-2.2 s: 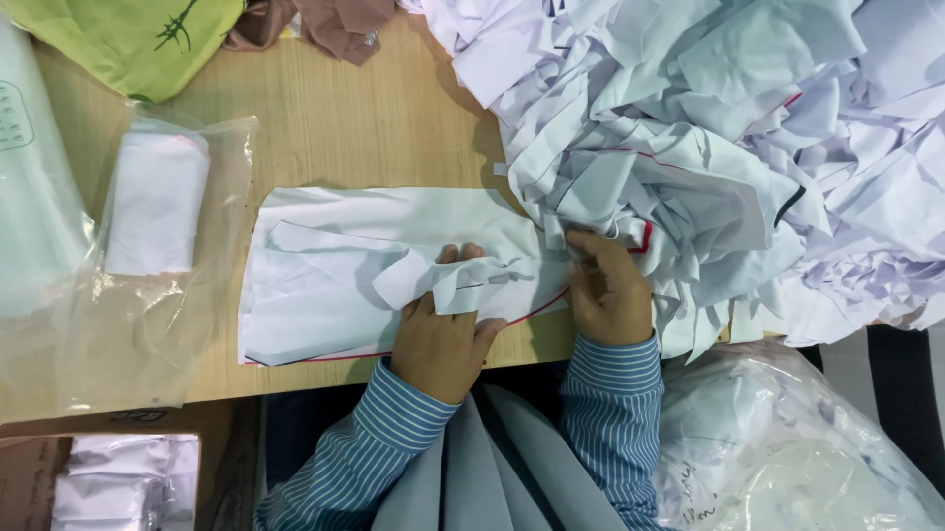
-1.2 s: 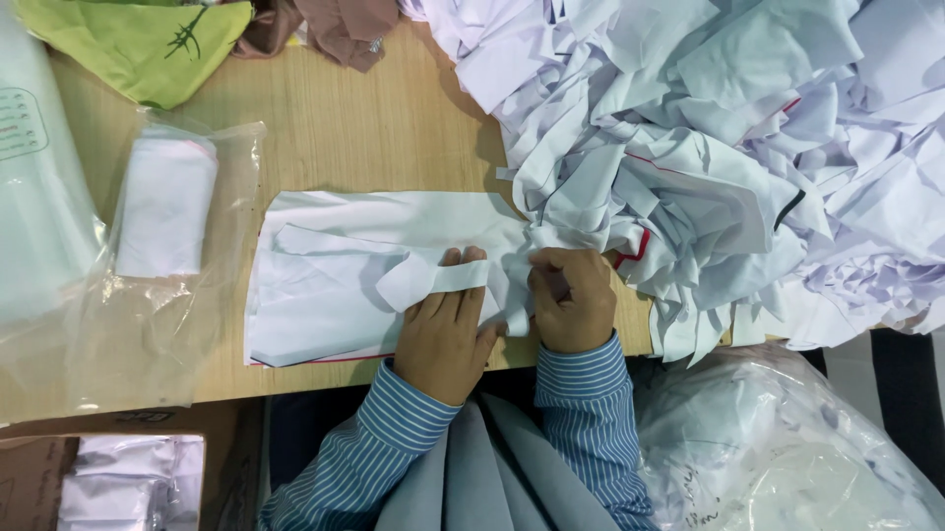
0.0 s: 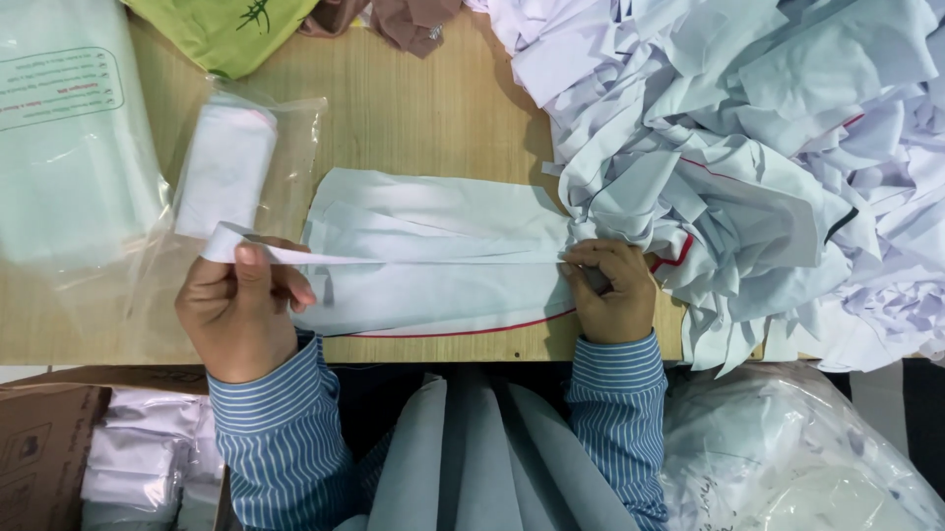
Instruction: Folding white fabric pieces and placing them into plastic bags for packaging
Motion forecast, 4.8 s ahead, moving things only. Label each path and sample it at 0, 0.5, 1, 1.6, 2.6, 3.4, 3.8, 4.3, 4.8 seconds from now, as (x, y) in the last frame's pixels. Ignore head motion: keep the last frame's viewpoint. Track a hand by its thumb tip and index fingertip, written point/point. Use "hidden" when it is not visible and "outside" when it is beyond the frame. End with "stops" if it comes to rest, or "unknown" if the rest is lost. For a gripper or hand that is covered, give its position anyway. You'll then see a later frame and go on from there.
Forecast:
long white fabric strip: (391, 257) (387, 263) (371, 282) (366, 285) (301, 274) (432, 271) (448, 273) (455, 277) (457, 291)
left hand: (238, 245)/(274, 250) (244, 249)/(220, 238) (175, 277)/(203, 248) (193, 309)/(174, 261) (232, 274)/(222, 237) (307, 262)/(319, 245) (326, 268)/(330, 245) (318, 279)/(332, 248) (323, 304)/(340, 269)
right hand: (564, 261)/(568, 257) (564, 265)/(566, 257) (561, 261)/(562, 256) (563, 272)/(556, 256) (328, 253)/(313, 179) (545, 270)/(546, 279) (572, 287)/(570, 275) (581, 264)/(592, 261) (597, 286)/(613, 264)

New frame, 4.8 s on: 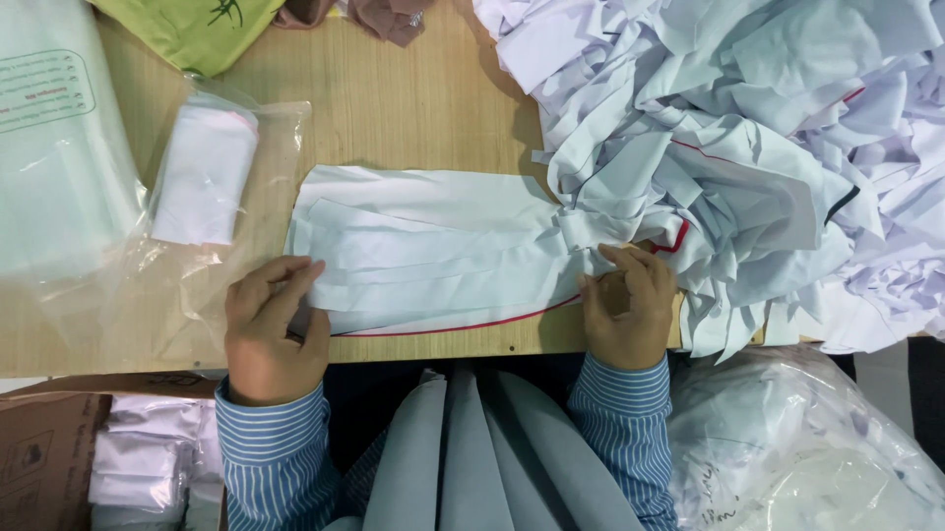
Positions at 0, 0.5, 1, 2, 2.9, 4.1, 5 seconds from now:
long white fabric strip: hidden hidden (646, 224) (735, 255) (761, 293) (618, 269) (432, 308)
left hand: (305, 301)/(320, 265) (335, 300)/(339, 283) (476, 285)/(481, 269) (661, 281)/(676, 242) (651, 258)/(655, 249) (554, 276)/(549, 270) (330, 270)/(325, 268)
right hand: (588, 272)/(603, 249) (545, 298)/(536, 289) (610, 237)/(619, 222) (769, 257)/(771, 249) (852, 316)/(838, 319) (677, 296)/(657, 262) (525, 317)/(531, 302)

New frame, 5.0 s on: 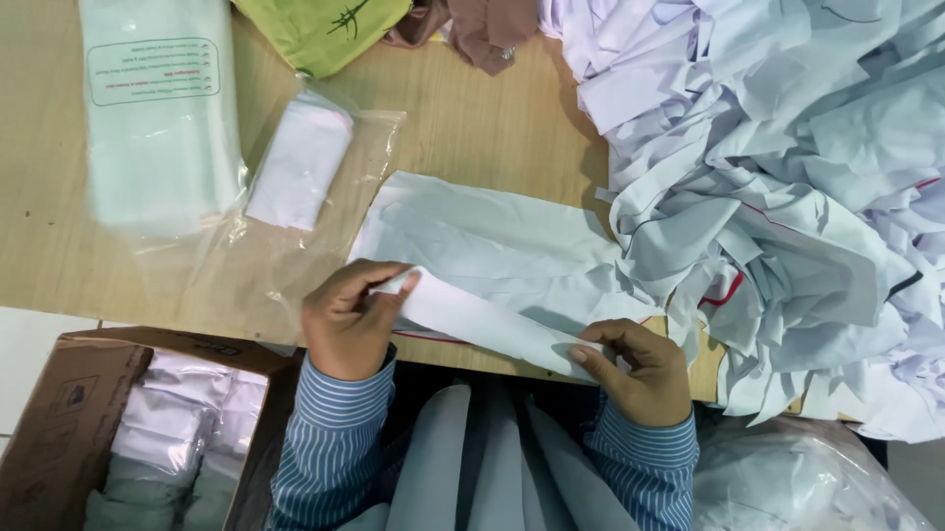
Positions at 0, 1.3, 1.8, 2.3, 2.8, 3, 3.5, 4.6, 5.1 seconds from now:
long white fabric strip: (495, 326) (490, 278) (504, 276) (518, 279) (528, 283) (531, 286) (600, 306) (591, 294) (559, 301)
left hand: (411, 275)/(408, 273) (378, 243)/(362, 233) (597, 352)/(584, 292) (612, 358)/(599, 293) (617, 349)/(615, 283) (626, 342)/(630, 283) (618, 387)/(627, 342) (547, 324)/(519, 251) (503, 301)/(515, 303)
right hand: (577, 350)/(585, 337) (608, 270)/(618, 268) (615, 283)/(631, 263) (705, 328)/(714, 306) (719, 325)/(722, 311) (698, 325)/(699, 311) (643, 335)/(639, 307) (608, 336)/(613, 323) (658, 311)/(640, 293)

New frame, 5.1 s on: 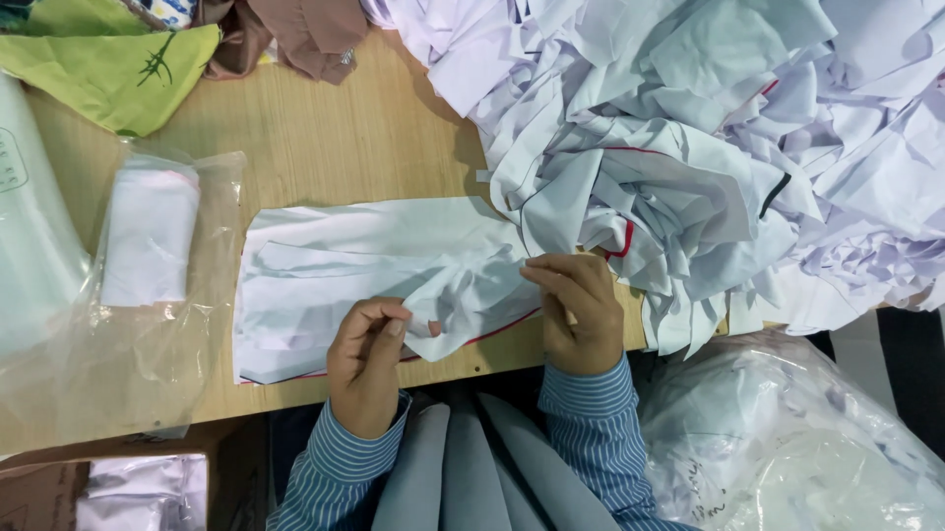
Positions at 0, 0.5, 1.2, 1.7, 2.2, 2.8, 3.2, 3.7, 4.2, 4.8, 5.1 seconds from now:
long white fabric strip: (450, 302) (420, 315) (413, 319) (388, 327) (379, 333) (352, 323) (331, 328) (361, 319) (357, 303) (346, 301) (341, 303)
left hand: (394, 318)/(408, 317) (361, 324)/(350, 296) (314, 352)/(335, 355) (291, 381)/(316, 385) (228, 365)/(251, 370) (164, 376)/(160, 340) (133, 394)/(96, 349) (260, 346)/(212, 308) (244, 343)/(228, 325) (255, 346)/(189, 328) (268, 354)/(200, 334)
right hand: (552, 283)/(526, 272) (537, 282)/(516, 268) (505, 275)/(515, 262) (514, 270)/(516, 264) (515, 270)/(519, 262) (509, 270)/(518, 260) (509, 271)/(514, 260) (507, 272)/(509, 261) (350, 335)/(323, 328) (351, 339)/(327, 326) (350, 344)/(324, 325)

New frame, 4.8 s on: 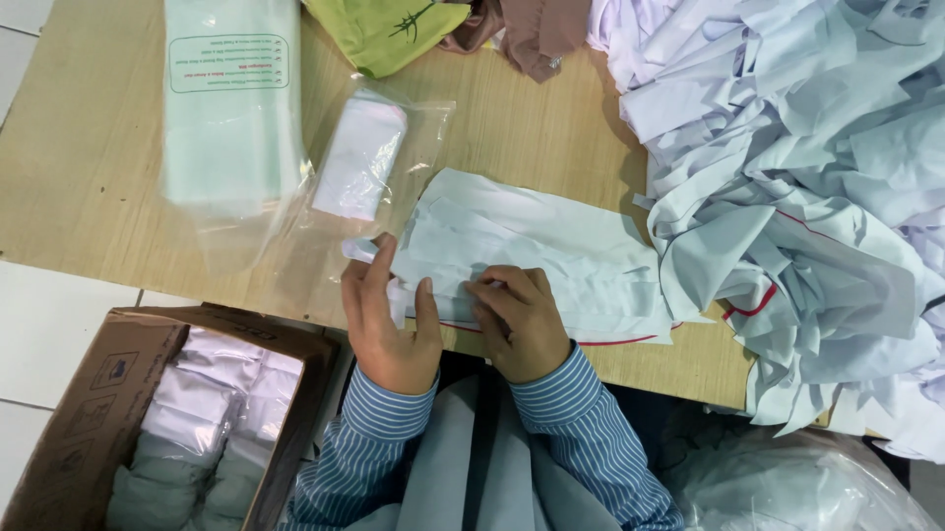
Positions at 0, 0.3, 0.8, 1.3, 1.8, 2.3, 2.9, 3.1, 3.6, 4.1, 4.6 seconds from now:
white fabric piece with red trim: (534, 258) (534, 258) (534, 258) (534, 258) (534, 258) (534, 258) (534, 258) (534, 258) (526, 266) (535, 272) (528, 293)
long white fabric strip: (495, 268) (489, 268) (458, 264) (446, 263) (481, 279) (546, 296) (554, 307) (554, 307) hidden hidden hidden
left hand: (415, 279)/(387, 243) (426, 289)/(392, 251) (448, 325)/(410, 276) (471, 344)/(445, 276) (477, 332)/(442, 272) (484, 334)/(452, 269) (483, 319)/(472, 289) (470, 288)/(471, 271) (457, 189)/(460, 170) (457, 198)/(470, 173) (445, 283)/(448, 282)
right hand: (481, 303)/(467, 284) (477, 308)/(465, 283) (447, 313)/(463, 269) (470, 264)/(470, 243) (530, 252)/(531, 217) (688, 283)/(675, 270) (675, 307)/(687, 300) (664, 287)/(665, 282) (616, 231)/(619, 211) (632, 248)/(634, 237) (609, 309)/(606, 306)

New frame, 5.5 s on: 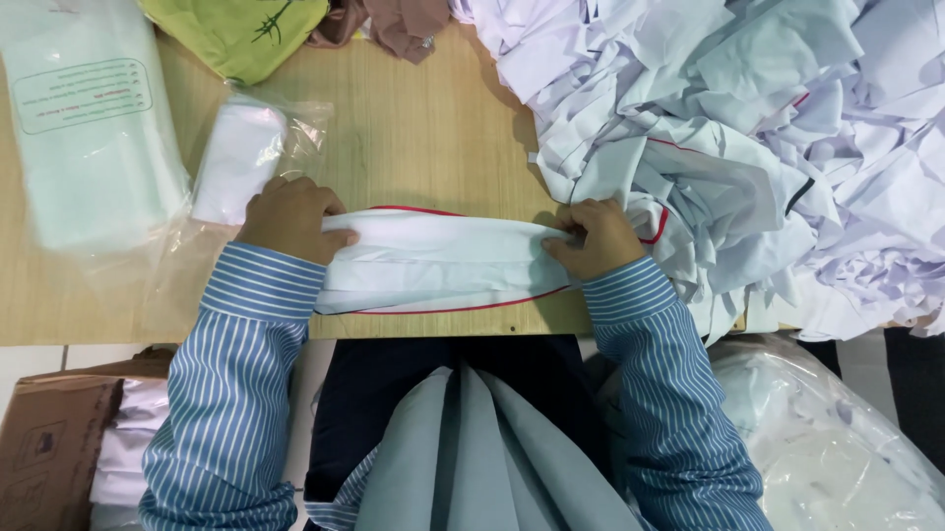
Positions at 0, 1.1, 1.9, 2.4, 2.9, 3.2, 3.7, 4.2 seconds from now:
white fabric piece with red trim: (446, 261) (442, 237) (446, 240) (442, 242) (443, 227) (442, 214) (441, 212) (449, 241)
left hand: (348, 236)/(337, 217) (369, 312)/(356, 280) (407, 379)/(436, 339) (409, 351)/(436, 339) (434, 319)/(430, 313) (434, 278)/(420, 270) (428, 260)/(415, 259) (428, 357)/(436, 360)
right hand: (551, 247)/(560, 231) (504, 137)/(510, 123) (502, 281)/(465, 270) (476, 324)/(446, 313) (482, 334)/(473, 316) (487, 287)/(486, 274) (463, 297)/(500, 244) (511, 337)/(490, 342)

